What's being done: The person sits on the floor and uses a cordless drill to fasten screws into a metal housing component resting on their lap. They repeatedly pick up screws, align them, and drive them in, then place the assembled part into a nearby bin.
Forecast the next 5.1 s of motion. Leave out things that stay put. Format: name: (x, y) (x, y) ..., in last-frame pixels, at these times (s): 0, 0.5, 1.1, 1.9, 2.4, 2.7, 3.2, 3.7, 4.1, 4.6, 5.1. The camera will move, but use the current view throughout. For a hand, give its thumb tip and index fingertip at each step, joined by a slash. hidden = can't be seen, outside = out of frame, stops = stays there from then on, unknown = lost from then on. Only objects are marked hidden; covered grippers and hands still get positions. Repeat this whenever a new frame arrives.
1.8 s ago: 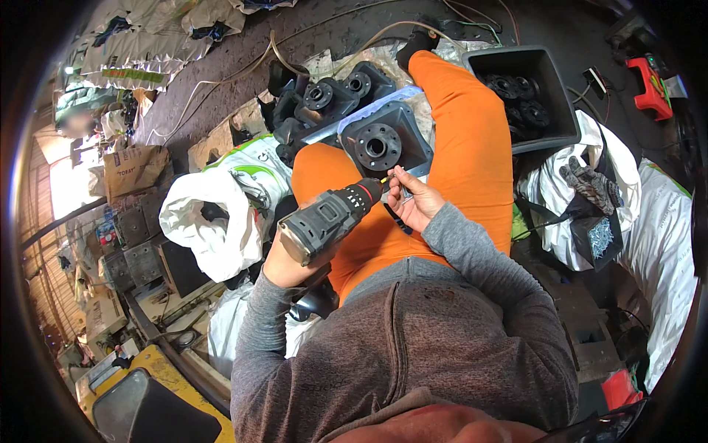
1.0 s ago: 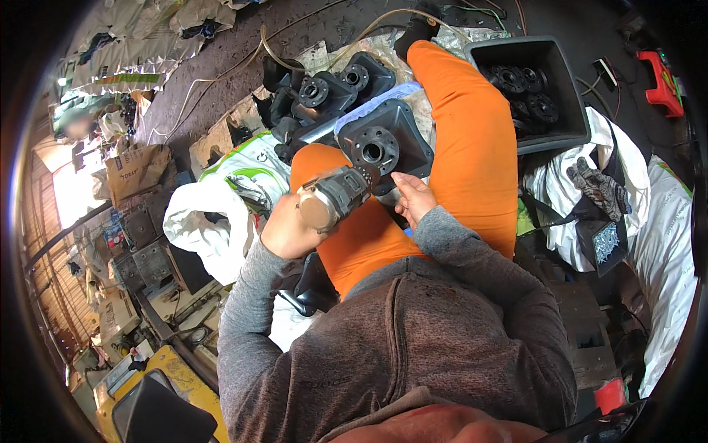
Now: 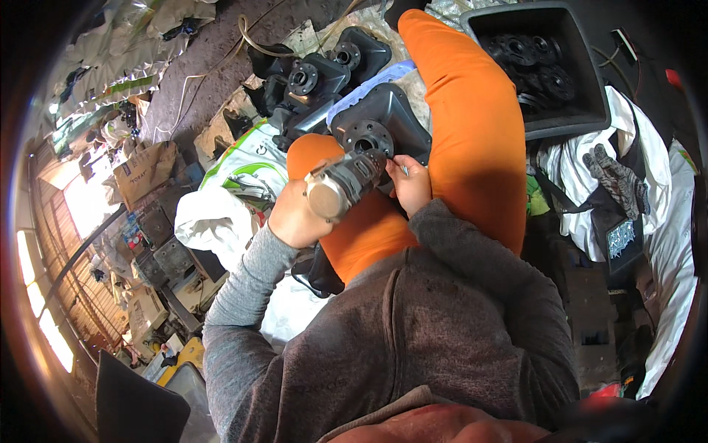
grey cordless drill: (343, 185) (328, 230) (336, 239) (312, 171) (325, 163) (332, 165) (336, 210) (354, 249) stops
black horn housing with attached flange: (381, 127) (375, 132) (375, 132) (380, 129) (379, 126) (381, 127) (380, 126) (274, 226) (291, 254) hidden hidden
handful of small silver screws: (404, 169) (413, 185) (406, 192) hidden hidden hidden hidden hidden hidden hidden hidden
left hand: (339, 213)/(341, 179) (336, 265)/(327, 228) (341, 270)/(334, 238) (314, 204)/(306, 163) (314, 190)/(312, 163) (320, 184)/(321, 159) (336, 241)/(326, 204) (271, 282)/(255, 254) (294, 274)/(289, 267) (232, 191)/(229, 192) (223, 278)/(214, 265)
right hand: (385, 159)/(387, 162) (409, 171)/(399, 160) (402, 175)/(397, 168) (394, 143)/(399, 141) (386, 145)/(384, 143) (387, 149)/(386, 148) (393, 133)/(398, 126) (313, 215)/(305, 201) (395, 132)/(395, 125) (510, 119)/(497, 102) (558, 95)/(564, 88)

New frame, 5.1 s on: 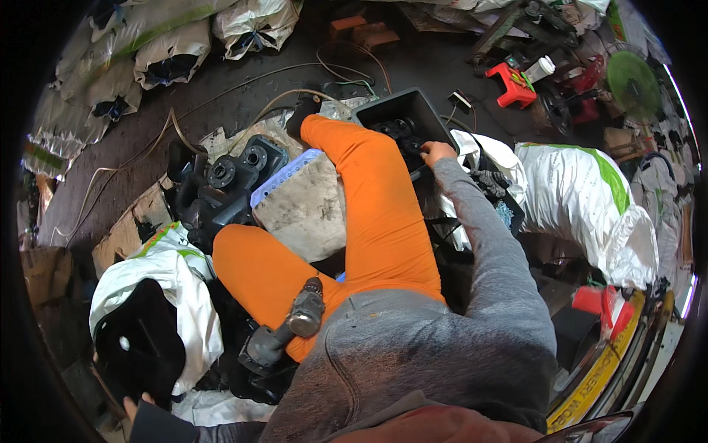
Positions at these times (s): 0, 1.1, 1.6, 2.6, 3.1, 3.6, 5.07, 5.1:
grey cordless drill: (297, 317) (302, 308) (294, 310) (310, 310) (287, 296) (250, 258) (246, 229) (248, 227)
black square horn housing: (139, 343) (304, 214) stops
round black flange with holes: (413, 146) (312, 216) (304, 218) (304, 218) (304, 218) (302, 223) (294, 226) (295, 225)
handful of small silver screws: hidden hidden (343, 187) (337, 240) hidden hidden (327, 223) (327, 222)
left hand: (159, 369)/(146, 354) (282, 316)/(280, 288) (298, 323)/(283, 291) (316, 318)/(299, 278) (299, 309)/(275, 269) (263, 278)/(251, 258) (264, 252)/(255, 236) (266, 253)/(256, 236)
right hand: (422, 155)/(425, 150) (310, 194)/(318, 198) (327, 178)/(320, 177) (331, 220)/(320, 220) (330, 232)/(316, 221) (314, 216)/(317, 220) stops

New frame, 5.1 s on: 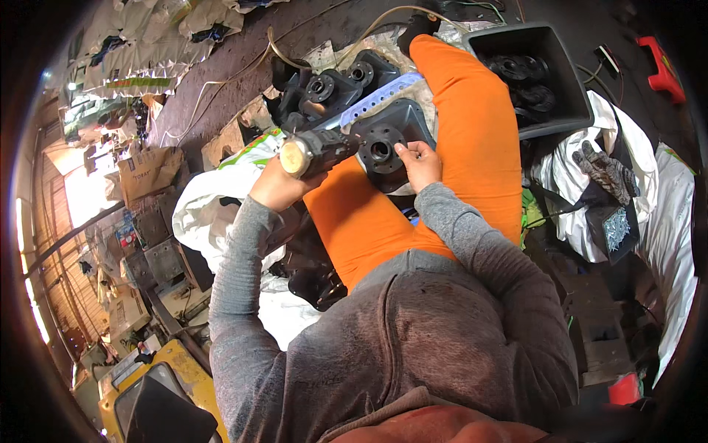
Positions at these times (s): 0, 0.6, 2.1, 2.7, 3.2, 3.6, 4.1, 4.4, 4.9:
grey cordless drill: (313, 152) (329, 150) (328, 226) (333, 229) (321, 196) (334, 188) (342, 191) (326, 201) (349, 245)
handful of small silver screws: (416, 153) hidden (412, 189) (405, 195) hidden hidden hidden hidden (419, 192)
left hand: (325, 180)/(322, 161) (333, 176)/(329, 150) (339, 245)/(338, 211) (340, 246)/(337, 209) (327, 223)/(325, 197) (331, 215)/(332, 184) (332, 215)/(335, 189) (337, 233)/(334, 202) (359, 267)/(357, 227)
right hand: (396, 145)/(402, 152) (402, 148)/(408, 155) (406, 164)/(392, 164) (396, 169)/(387, 170) (404, 160)/(406, 166) (405, 159)/(403, 167) (404, 159)/(406, 166) (410, 159)/(409, 158) (419, 186)/(415, 158)

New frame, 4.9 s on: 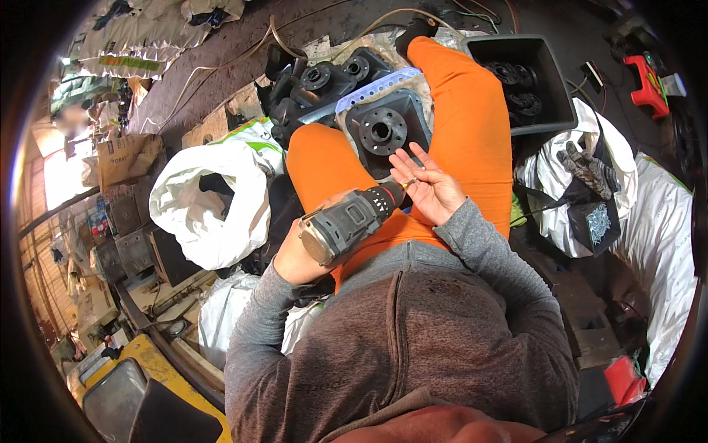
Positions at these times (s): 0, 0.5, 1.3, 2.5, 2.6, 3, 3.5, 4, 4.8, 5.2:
grey cordless drill: (347, 223) (358, 227) (351, 163) (332, 181) (335, 181) (331, 185) (335, 190) (329, 191) (333, 205) (330, 142)
handful of small silver screws: (414, 179) (412, 163) hidden hidden hidden hidden hidden hidden hidden hidden
small silver screw: hidden hidden hidden hidden hidden hidden (608, 201) (424, 150) (418, 150) hidden
left hand: (356, 247)/(356, 203) (357, 245)/(361, 190) (351, 180)/(352, 157) (337, 211)/(339, 187) (336, 211)/(335, 189) (344, 212)/(341, 191) (349, 215)/(354, 189) (340, 229)/(335, 203) (336, 219)/(344, 179) (338, 163)/(338, 133)
right hand: (415, 172)/(410, 147) (411, 158)/(403, 144) (384, 154)/(379, 155) (582, 182)/(583, 178) (593, 214)/(596, 214) (584, 211)/(590, 213) (610, 196)/(610, 195) (433, 149)/(424, 145) (418, 150)/(404, 144) (392, 145)/(401, 130)

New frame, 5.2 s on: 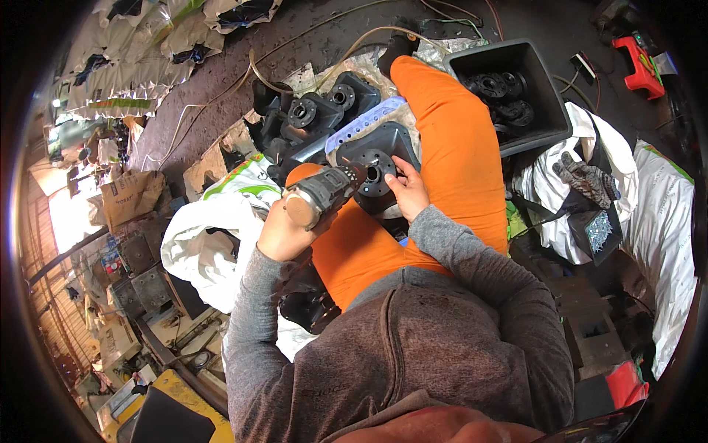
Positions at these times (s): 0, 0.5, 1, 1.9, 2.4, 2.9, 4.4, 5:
grey cordless drill: (321, 195) (322, 185) (332, 189) (367, 268) (367, 260) stops
black square horn housing: (378, 163) (377, 163) (377, 161) (362, 149) (255, 320) hidden hidden hidden
round black flange with holes: (373, 174) (369, 178) (371, 183) (379, 157) (274, 317) hidden hidden hidden
black square horn housing: hidden hidden hidden hidden hidden hidden (377, 169) (388, 160)
round black flange with holes: hidden hidden hidden hidden hidden hidden (468, 81) (386, 154)
left hand: (330, 220)/(326, 190) (329, 208)/(324, 181) (327, 203)/(332, 170) (362, 288)/(365, 249) (255, 322)/(253, 318) (245, 201)/(244, 199) (359, 185)/(355, 168) (373, 152)/(364, 142)
right hand: (385, 179)/(393, 161) (384, 174)/(381, 163) (382, 177)/(381, 162) (393, 154)/(392, 132) (303, 213)/(296, 194) (520, 124)/(518, 112) (478, 88)/(473, 80) (387, 142)/(396, 127)

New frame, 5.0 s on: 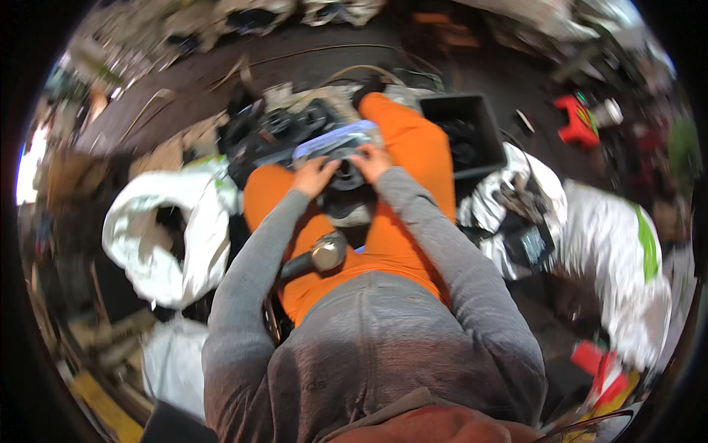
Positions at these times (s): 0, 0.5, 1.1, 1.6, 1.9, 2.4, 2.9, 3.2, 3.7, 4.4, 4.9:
grey cordless drill: (319, 256) (311, 254) (317, 257) (313, 257) (313, 257) (309, 254) (313, 252) (314, 251) (304, 243) (291, 251) (284, 238)
handful of small silver screws: hidden hidden hidden hidden (524, 230) (531, 248) (535, 251) (536, 249) (534, 251) (421, 193) (360, 195)
left hand: (336, 164)/(325, 158) (307, 219)/(302, 200) (314, 216)/(312, 198) (312, 217)/(310, 200) (312, 216)/(310, 200) (310, 214)/(309, 199) (293, 276)/(302, 238) (308, 275)/(305, 227) (300, 266)/(299, 224) (317, 269)/(294, 209) (301, 256)/(286, 208)
right hand: (348, 160)/(356, 149) (524, 223)/(528, 216) (515, 235)/(530, 223) (518, 232)/(528, 223) (518, 234)/(527, 226) (534, 243)/(535, 243) (544, 243)/(539, 242) (542, 245)/(542, 237) (541, 244)/(541, 236) (423, 175)/(412, 172) (355, 173)/(343, 176)

